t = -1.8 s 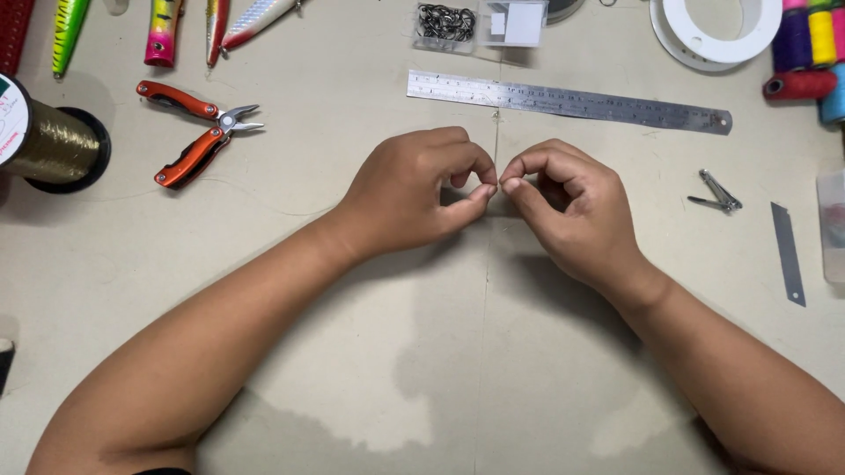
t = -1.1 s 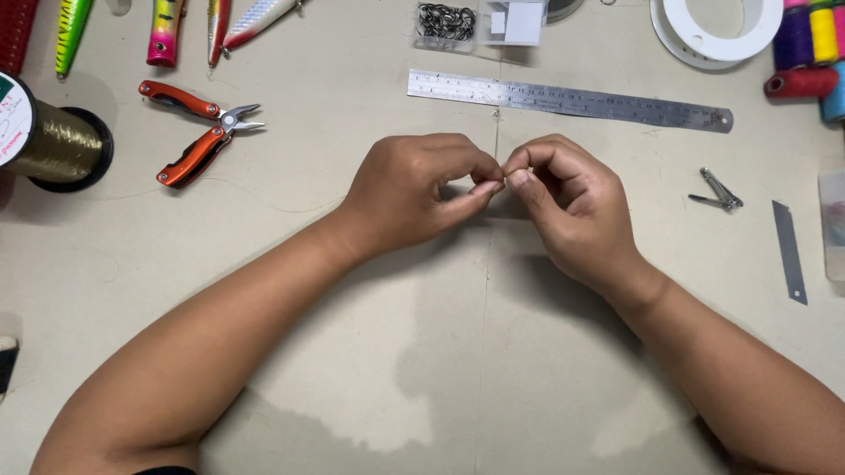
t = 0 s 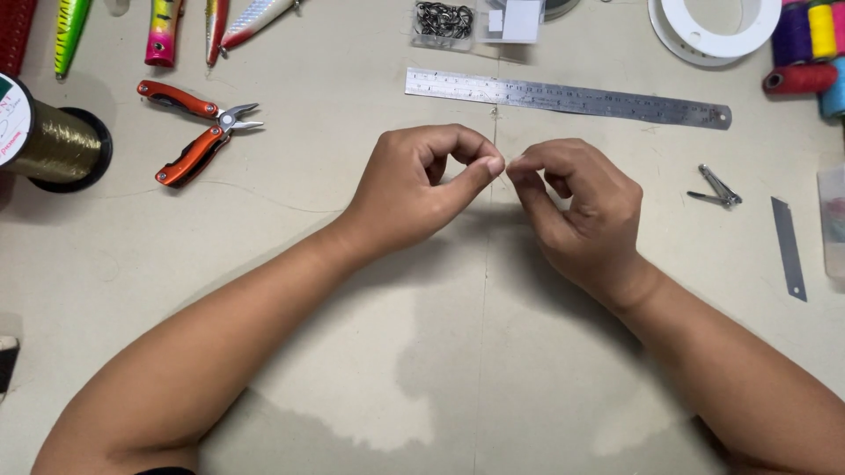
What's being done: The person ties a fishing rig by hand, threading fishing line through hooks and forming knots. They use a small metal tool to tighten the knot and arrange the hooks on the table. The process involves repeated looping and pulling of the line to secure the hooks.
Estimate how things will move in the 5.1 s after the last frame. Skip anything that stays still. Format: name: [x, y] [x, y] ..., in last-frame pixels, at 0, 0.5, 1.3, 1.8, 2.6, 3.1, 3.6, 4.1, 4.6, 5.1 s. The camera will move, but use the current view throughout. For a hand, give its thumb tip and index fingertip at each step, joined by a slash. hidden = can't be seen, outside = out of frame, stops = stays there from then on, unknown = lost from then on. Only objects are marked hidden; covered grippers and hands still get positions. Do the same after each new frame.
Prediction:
right hand: [517, 164]/[518, 162] [509, 171]/[506, 173] [509, 170]/[504, 177] [505, 171]/[504, 175] [513, 169]/[506, 175] [509, 175]/[504, 180] [519, 171]/[511, 175] [520, 170]/[515, 162] [526, 165]/[521, 157] [514, 172]/[508, 178]

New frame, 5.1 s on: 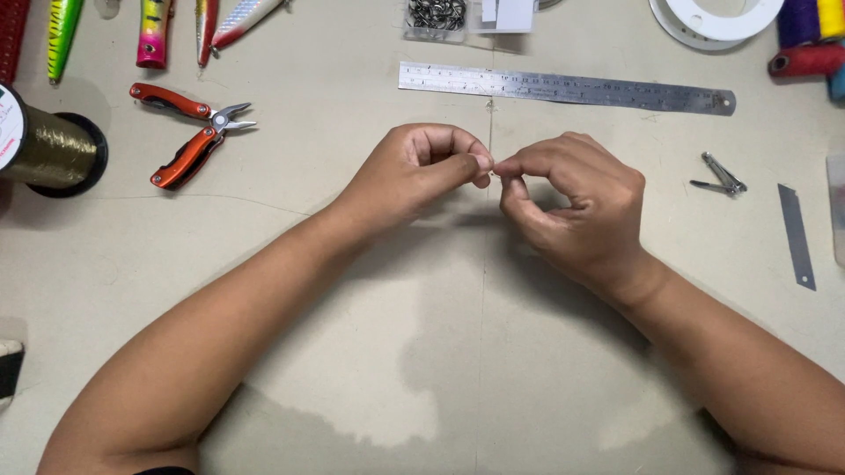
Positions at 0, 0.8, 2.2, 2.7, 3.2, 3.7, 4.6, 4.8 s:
left hand: [480, 160]/[494, 168] [483, 165]/[494, 165] [479, 162]/[491, 162] [480, 168]/[488, 161] [484, 175]/[487, 166] [480, 174]/[484, 167] [488, 166]/[483, 129] [486, 165]/[482, 122]
right hand: [504, 164]/[498, 170] [501, 169]/[493, 183] [500, 173]/[492, 181] [508, 165]/[504, 158] [505, 162]/[506, 158] [504, 158]/[507, 159] [506, 166]/[514, 162] [515, 168]/[503, 175]

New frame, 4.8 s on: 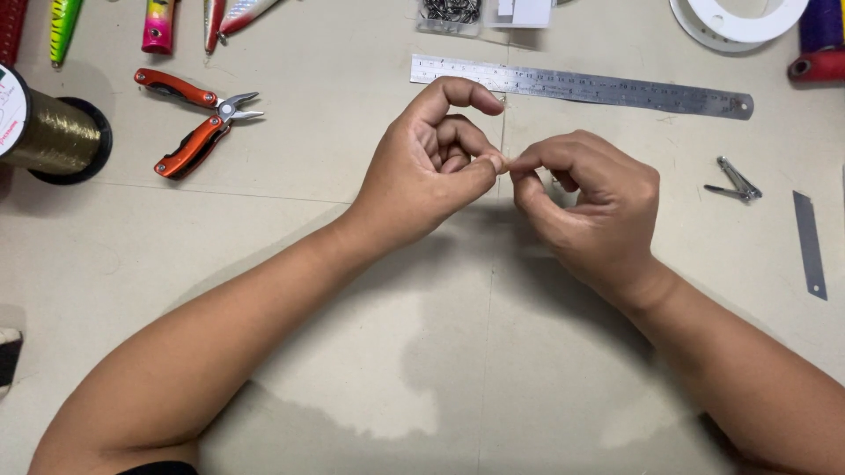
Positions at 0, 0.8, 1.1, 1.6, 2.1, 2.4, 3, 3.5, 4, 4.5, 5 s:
thin fishing line: [507, 165] [509, 157] [515, 157] [519, 168] [518, 161] [524, 162] [527, 170] [512, 162] stops
left hand: [497, 161]/[495, 116] [499, 167]/[499, 123] [508, 157]/[491, 103] [509, 171]/[496, 108] [494, 176]/[509, 157] [492, 174]/[508, 162] [507, 175]/[519, 168] [496, 163]/[502, 163] [493, 163]/[500, 161] [494, 162]/[500, 164] [499, 167]/[506, 165]
right hand: [527, 164]/[515, 172] [519, 153]/[523, 160] [528, 155]/[534, 167] [530, 166]/[532, 174] [545, 146]/[540, 151] [547, 157]/[545, 155] [547, 164]/[542, 161] [527, 172]/[531, 155] [528, 163]/[530, 161] [539, 164]/[542, 164] [529, 164]/[523, 160]

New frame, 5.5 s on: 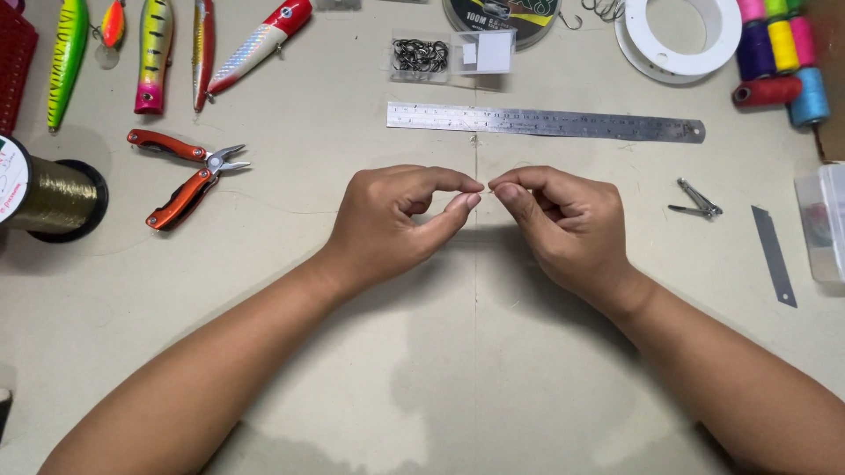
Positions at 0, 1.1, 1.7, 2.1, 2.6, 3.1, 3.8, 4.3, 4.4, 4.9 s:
thin fishing line: [486, 189] [487, 191] [479, 200] [480, 199] [477, 196] [472, 192] [491, 176] [487, 174] [490, 174] [479, 173]
left hand: [468, 195]/[478, 188] [448, 187]/[466, 181] [449, 195]/[422, 218] [447, 189]/[388, 227] [435, 195]/[389, 238] [434, 195]/[390, 229] [428, 155]/[445, 123] [469, 184]/[479, 168] [469, 183]/[479, 172] [468, 179]/[474, 176]
right hand: [502, 178]/[492, 185] [509, 196]/[509, 198] [503, 197]/[513, 217] [507, 199]/[541, 240] [514, 197]/[548, 244] [515, 188]/[544, 233] [504, 174]/[501, 174] [511, 171]/[501, 172] [511, 171]/[502, 172] [489, 195]/[494, 159]

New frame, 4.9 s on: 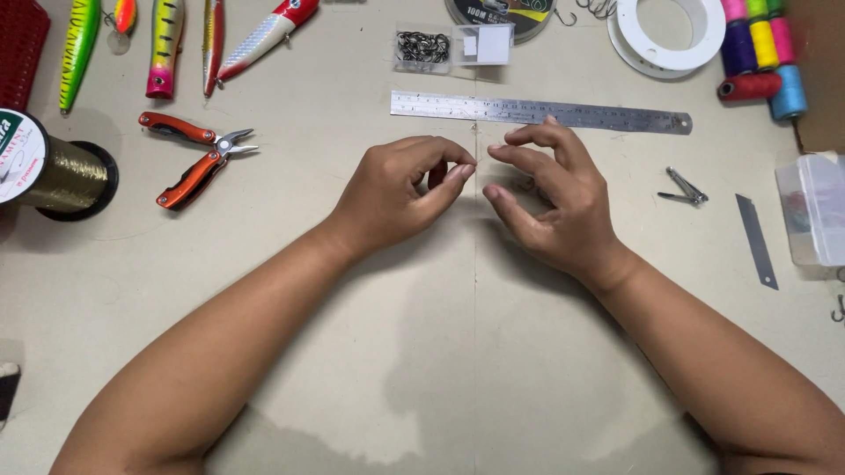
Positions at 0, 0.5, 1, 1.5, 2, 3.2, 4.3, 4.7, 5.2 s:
metal nail clipper: [685, 190] [685, 190] [685, 190] [685, 190] [685, 190] [681, 203] [508, 142] [490, 150] [486, 154]
thin fishing line: [477, 164] [488, 166] [486, 167] [475, 178] [478, 153] [475, 155] [472, 145] [470, 148] [469, 151]
left hand: [466, 169]/[471, 167] [467, 174]/[472, 169] [460, 167]/[468, 167] [468, 175]/[463, 189] [459, 163]/[454, 169] [456, 148]/[453, 162] [454, 144]/[451, 155] [456, 153]/[458, 157] [460, 155]/[461, 159]
right hand: [486, 185]/[491, 149] [512, 159]/[503, 163] [521, 174]/[512, 177] [486, 181]/[514, 167] [503, 177]/[484, 150] [684, 217]/[693, 212] [512, 162]/[533, 134] [494, 176]/[516, 147] [489, 177]/[514, 151]

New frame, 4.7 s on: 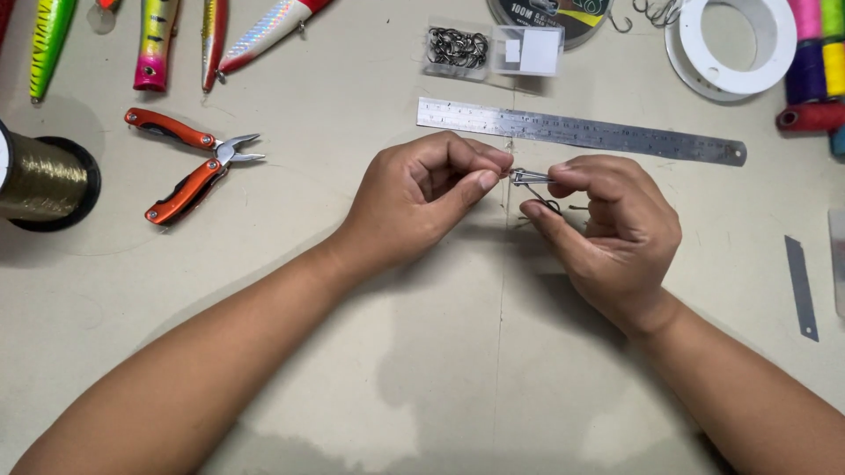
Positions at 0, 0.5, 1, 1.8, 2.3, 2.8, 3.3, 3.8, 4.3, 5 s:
metal nail clipper: [531, 181] [526, 184] [523, 185] [574, 184] [679, 229] [754, 260] stops
thin fishing line: [507, 174] [505, 178] [503, 179] [504, 180] [497, 179] [494, 190] [489, 176] [457, 185] [463, 193] [465, 195]
left hand: [490, 179]/[491, 183] [495, 183]/[495, 186] [493, 183]/[494, 188] [492, 182]/[492, 192] [489, 182]/[485, 189] [478, 196]/[486, 191] [467, 211]/[473, 205] [429, 76]/[442, 67] [440, 38]/[452, 58] [457, 33]/[455, 43]
right hand: [528, 205]/[558, 176] [523, 205]/[555, 180] [523, 201]/[551, 183] [572, 199]/[601, 174] [768, 239]/[771, 253] [567, 186]/[571, 166] [503, 152]/[506, 128] [466, 186]/[469, 175] [467, 189]/[478, 193] [469, 189]/[480, 196]

